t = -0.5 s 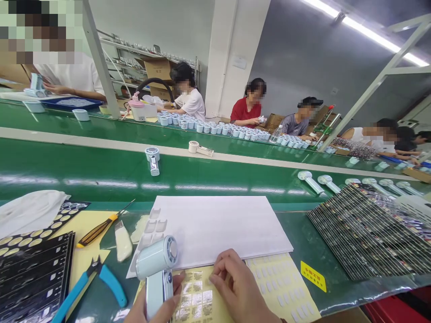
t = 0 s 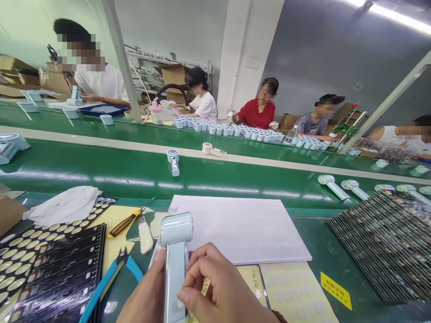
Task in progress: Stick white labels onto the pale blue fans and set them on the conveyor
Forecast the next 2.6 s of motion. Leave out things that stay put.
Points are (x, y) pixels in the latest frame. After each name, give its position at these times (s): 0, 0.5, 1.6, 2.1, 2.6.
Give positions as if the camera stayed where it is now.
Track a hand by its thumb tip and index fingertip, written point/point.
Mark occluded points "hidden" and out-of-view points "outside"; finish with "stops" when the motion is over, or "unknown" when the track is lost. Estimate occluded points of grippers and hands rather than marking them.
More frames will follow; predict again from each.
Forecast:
pale blue handheld fan: hidden (167, 254) (156, 165) stops
pale blue handheld fan: (174, 161) (174, 161) (181, 160) (157, 163) (138, 257)
right hand: (185, 303)/(189, 301) (177, 282)/(178, 282) unknown

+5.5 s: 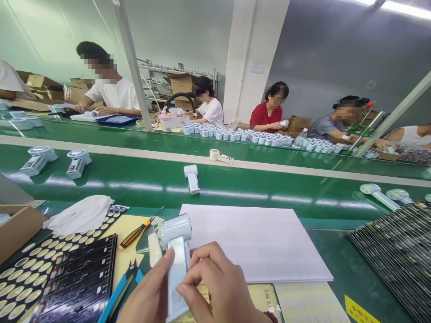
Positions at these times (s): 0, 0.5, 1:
pale blue handheld fan: (177, 263) (158, 181) (159, 177)
left hand: (179, 246)/(185, 244) (166, 184)/(166, 183) (192, 171)/(188, 173)
right hand: (188, 285)/(187, 287) (190, 238)/(189, 211) (182, 228)/(178, 211)

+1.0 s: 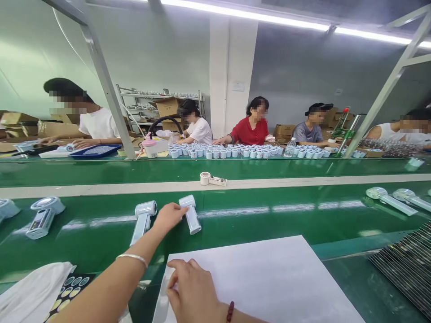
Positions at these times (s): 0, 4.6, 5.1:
pale blue handheld fan: (191, 214) (237, 223) (237, 223)
pale blue handheld fan: (44, 217) hidden outside
right hand: (172, 296)/(165, 269) outside outside

